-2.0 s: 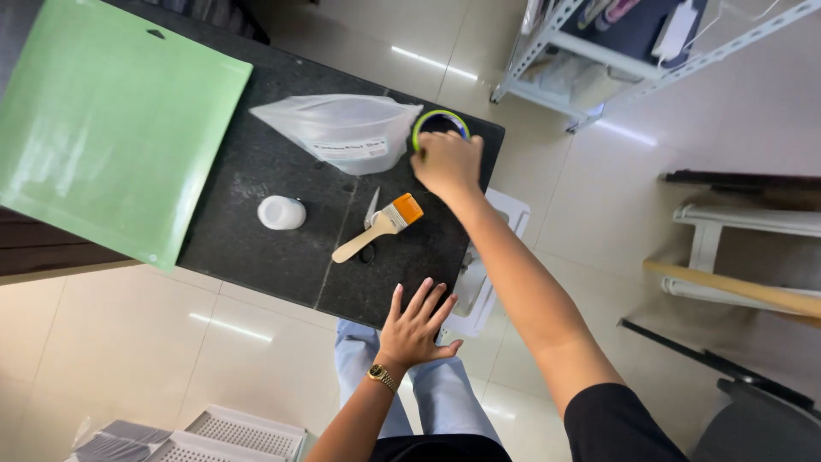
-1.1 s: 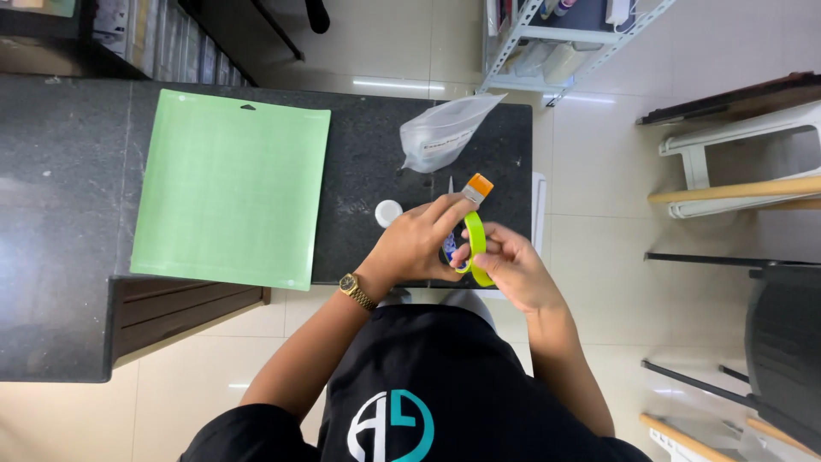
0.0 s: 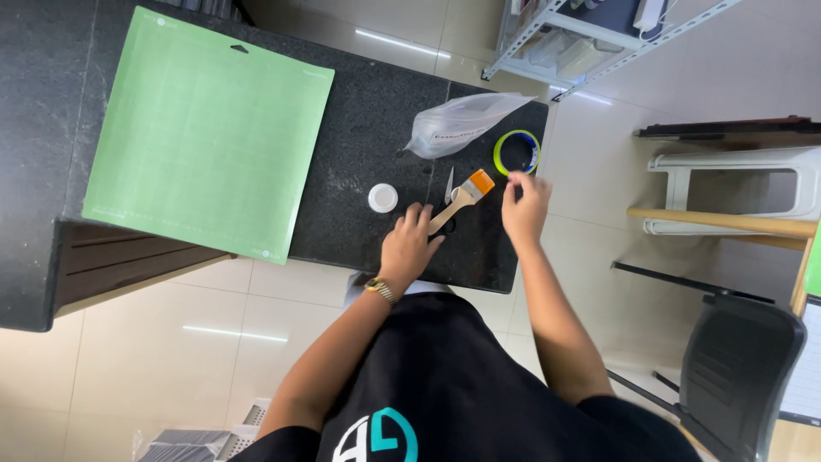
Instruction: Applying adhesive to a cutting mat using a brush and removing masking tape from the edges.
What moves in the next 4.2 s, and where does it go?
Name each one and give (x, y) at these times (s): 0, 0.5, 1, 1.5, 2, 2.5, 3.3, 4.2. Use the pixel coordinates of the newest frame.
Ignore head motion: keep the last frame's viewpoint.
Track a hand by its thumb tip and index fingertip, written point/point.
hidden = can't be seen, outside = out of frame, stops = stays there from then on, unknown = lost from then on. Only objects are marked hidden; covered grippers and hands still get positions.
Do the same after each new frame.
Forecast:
wooden brush with orange bristles: (463, 199) (474, 211) (528, 170) (520, 147) (513, 151) stops
white bottle cap: (455, 194) (455, 194) (455, 194) (476, 195) (442, 235) (420, 219) (388, 206) (390, 312)
white plastic bottle: (382, 198) (382, 198) (382, 198) (382, 198) (382, 198) (382, 198) (410, 207) (424, 288)
left hand: (441, 239)/(428, 210) (461, 253)/(454, 248) (467, 225)/(468, 190) (475, 224)/(471, 189) (448, 256)/(434, 234) (419, 254)/(373, 207) (420, 227)/(409, 185) (418, 286)/(449, 285)
right hand: (509, 184)/(508, 177) (458, 219)/(460, 224) (515, 181)/(532, 178) (512, 159)/(527, 151) (468, 210)/(464, 198) (433, 221)/(418, 212) (429, 209)/(404, 194) (468, 284)/(438, 283)

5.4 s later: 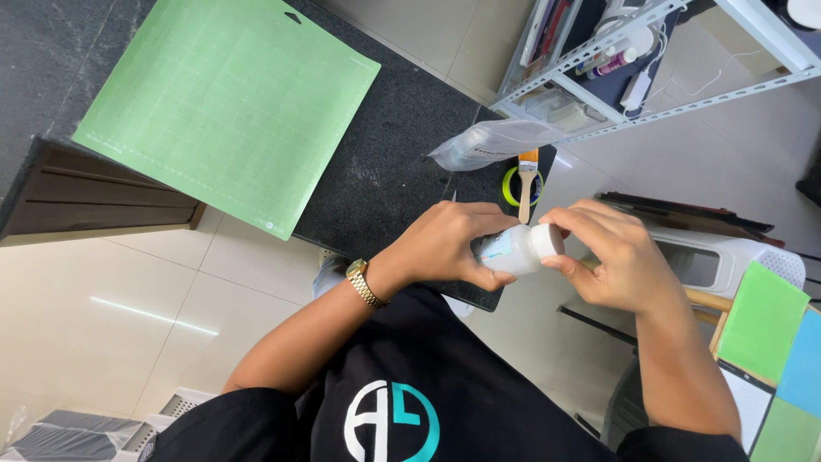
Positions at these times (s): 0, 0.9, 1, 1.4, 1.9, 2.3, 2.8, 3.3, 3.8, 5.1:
white bottle cap: (546, 241) (558, 256) (555, 244) (543, 298) (561, 281) (563, 243) (575, 289) (563, 272) (527, 325) (548, 312)
white plastic bottle: (513, 250) (519, 267) (519, 253) (497, 299) (515, 296) (535, 261) (528, 313) (526, 281) (489, 321) (522, 303)
left hand: (505, 276)/(519, 234) (510, 304)/(537, 268) (528, 317)/(537, 237) (501, 337)/(503, 326) (533, 333)/(528, 318) (554, 301)/(539, 273) (524, 322)/(569, 344) (535, 320)/(535, 295) (493, 360)/(493, 340) (518, 341)/(528, 306)
right hand: (547, 262)/(546, 226) (564, 279)/(545, 232) (547, 265)/(554, 225) (549, 319)/(531, 277) (560, 313)/(552, 263) (560, 252)/(567, 241) (597, 339)/(544, 263) (552, 300)/(546, 248) (505, 356)/(514, 305) (539, 315)/(557, 307)

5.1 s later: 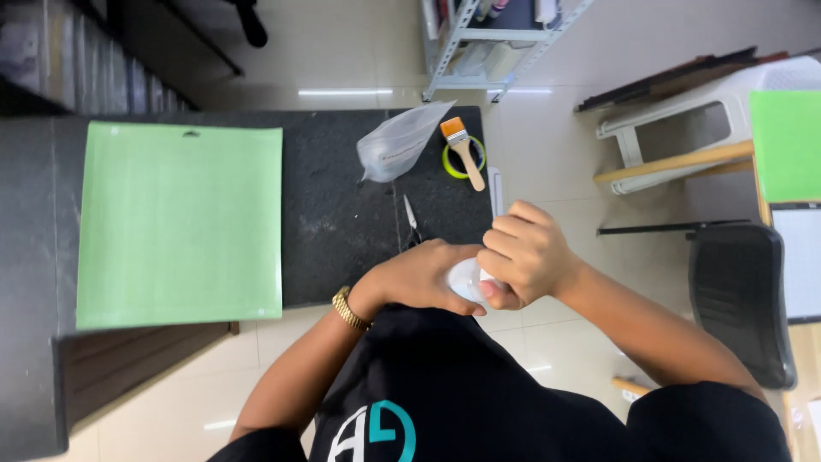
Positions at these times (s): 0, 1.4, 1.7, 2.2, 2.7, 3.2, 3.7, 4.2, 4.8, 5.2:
white bottle cap: (490, 278) (467, 231) (469, 232) (467, 231) (465, 231) (463, 230) (501, 203) (434, 200) hidden hidden
white plastic bottle: (470, 280) (462, 232) (466, 235) (463, 234) (461, 233) (459, 232) (473, 197) (413, 198) hidden hidden
translucent plastic pouch: (396, 142) (415, 139) (423, 172) (396, 181) (396, 191) (395, 181) (391, 180) (396, 196) (405, 219) (409, 216)
left hand: (482, 315)/(486, 277) (409, 145)/(407, 127) (425, 200)/(412, 158) (403, 202)/(399, 202) (385, 178)/(391, 196) (374, 171)/(395, 166) (364, 187)/(392, 160) (373, 208)/(393, 171) (395, 230)/(411, 191) (401, 235)/(419, 195)
right hand: (479, 287)/(503, 267) (454, 238)/(467, 217) (455, 228)/(464, 204) (420, 201)/(428, 189) (424, 193)/(420, 182) (467, 241)/(464, 221) (500, 218)/(500, 189) (444, 212)/(433, 190) (401, 225)/(403, 227) (399, 231)/(399, 235)

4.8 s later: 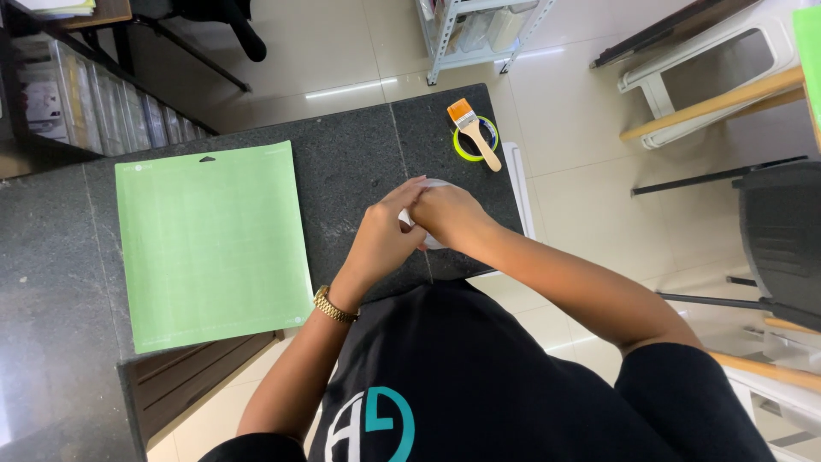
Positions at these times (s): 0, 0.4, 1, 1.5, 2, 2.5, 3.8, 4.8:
wooden brush with orange bristles: (473, 132) (473, 132) (471, 127) (474, 130) (508, 122) (489, 181) (545, 256) outside
translucent plastic pouch: (423, 214) (426, 211) (374, 168) (375, 172) (375, 172) (375, 172) hidden hidden
light green cutting mat: (212, 244) (212, 244) (212, 244) (212, 244) (212, 244) (212, 244) (390, 96) outside
left hand: (414, 229)/(425, 186) (420, 233)/(434, 188) (342, 195)/(342, 151) (360, 170)/(343, 155) (325, 208)/(312, 195) (152, 304)/(118, 303) (245, 184)/(252, 153) (816, 238)/(820, 226)
right hand: (421, 220)/(423, 222) (420, 226)/(420, 230) (473, 141)/(474, 140) (466, 147)/(483, 137) (495, 141)/(504, 138) (472, 175)/(476, 192) (534, 259)/(528, 241) outside

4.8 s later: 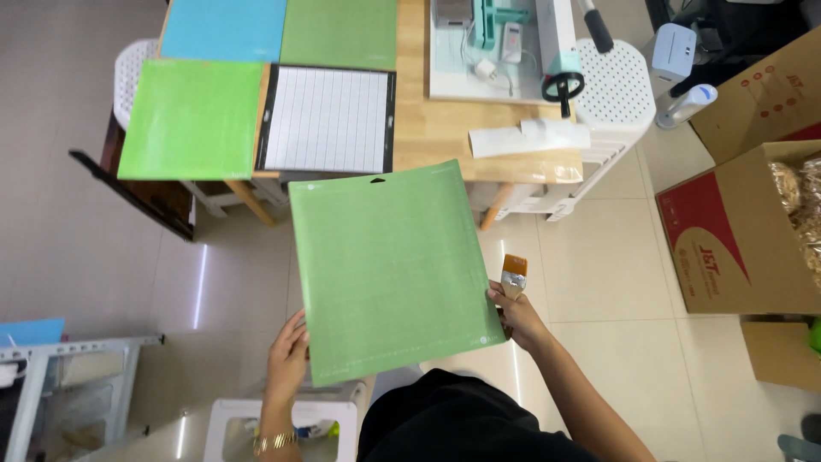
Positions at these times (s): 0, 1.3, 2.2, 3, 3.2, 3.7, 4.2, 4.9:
wooden brush with orange bristles: (512, 287) (528, 128) (513, 3) (677, 23) (628, 66) (624, 66) (492, 176) (218, 406)
light green cutting mat: (393, 269) (445, 120) (441, 135) stops
white charger with cable: (485, 69) (485, 69) (511, 16) (666, 36) (612, 75) hidden hidden hidden
left hand: (305, 333)/(302, 308) (383, 145)/(382, 145) (437, 205)/(439, 208) (423, 247)/(424, 249) (457, 256)/(454, 259) (488, 304)/(483, 303) (497, 413)/(486, 411) outside
right hand: (488, 288)/(485, 279) (517, 131)/(521, 138) (505, 20)/(519, 18) (652, 41)/(659, 47) (607, 74)/(621, 83) (603, 64)/(635, 63) (563, 166)/(562, 168) (202, 421)/(206, 412)

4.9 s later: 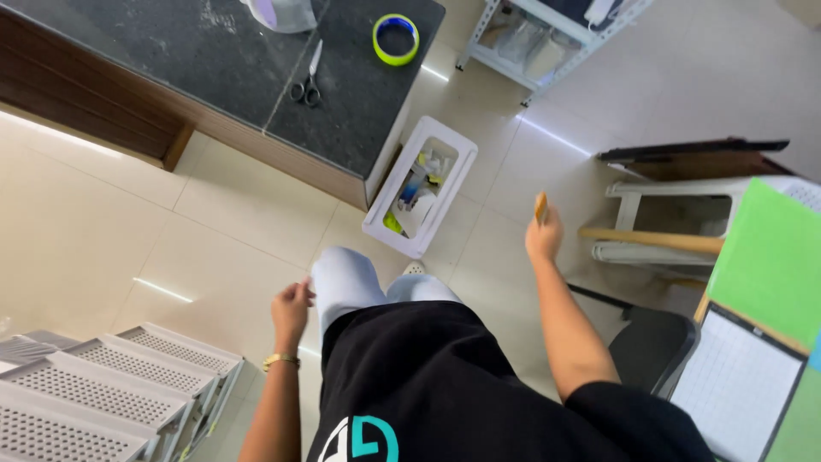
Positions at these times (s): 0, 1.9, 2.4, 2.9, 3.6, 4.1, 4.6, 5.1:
yellow-green tape roll: (395, 40) (380, 103) (544, 365) (641, 331) (800, 164) outside outside outside
wooden brush with orange bristles: (541, 218) (370, 98) (550, 383) (648, 354) (805, 185) outside outside outside
translucent plastic pouch: (282, 13) hidden hidden (542, 154) (774, 43) outside outside outside
small black-handled scissors: (310, 76) hidden (515, 381) (612, 342) (770, 173) outside outside outside
right hand: (538, 204)/(538, 204) (354, 118)/(364, 117) (525, 366)/(531, 370) (620, 333)/(632, 352) (778, 166)/(787, 170) outside outside outside

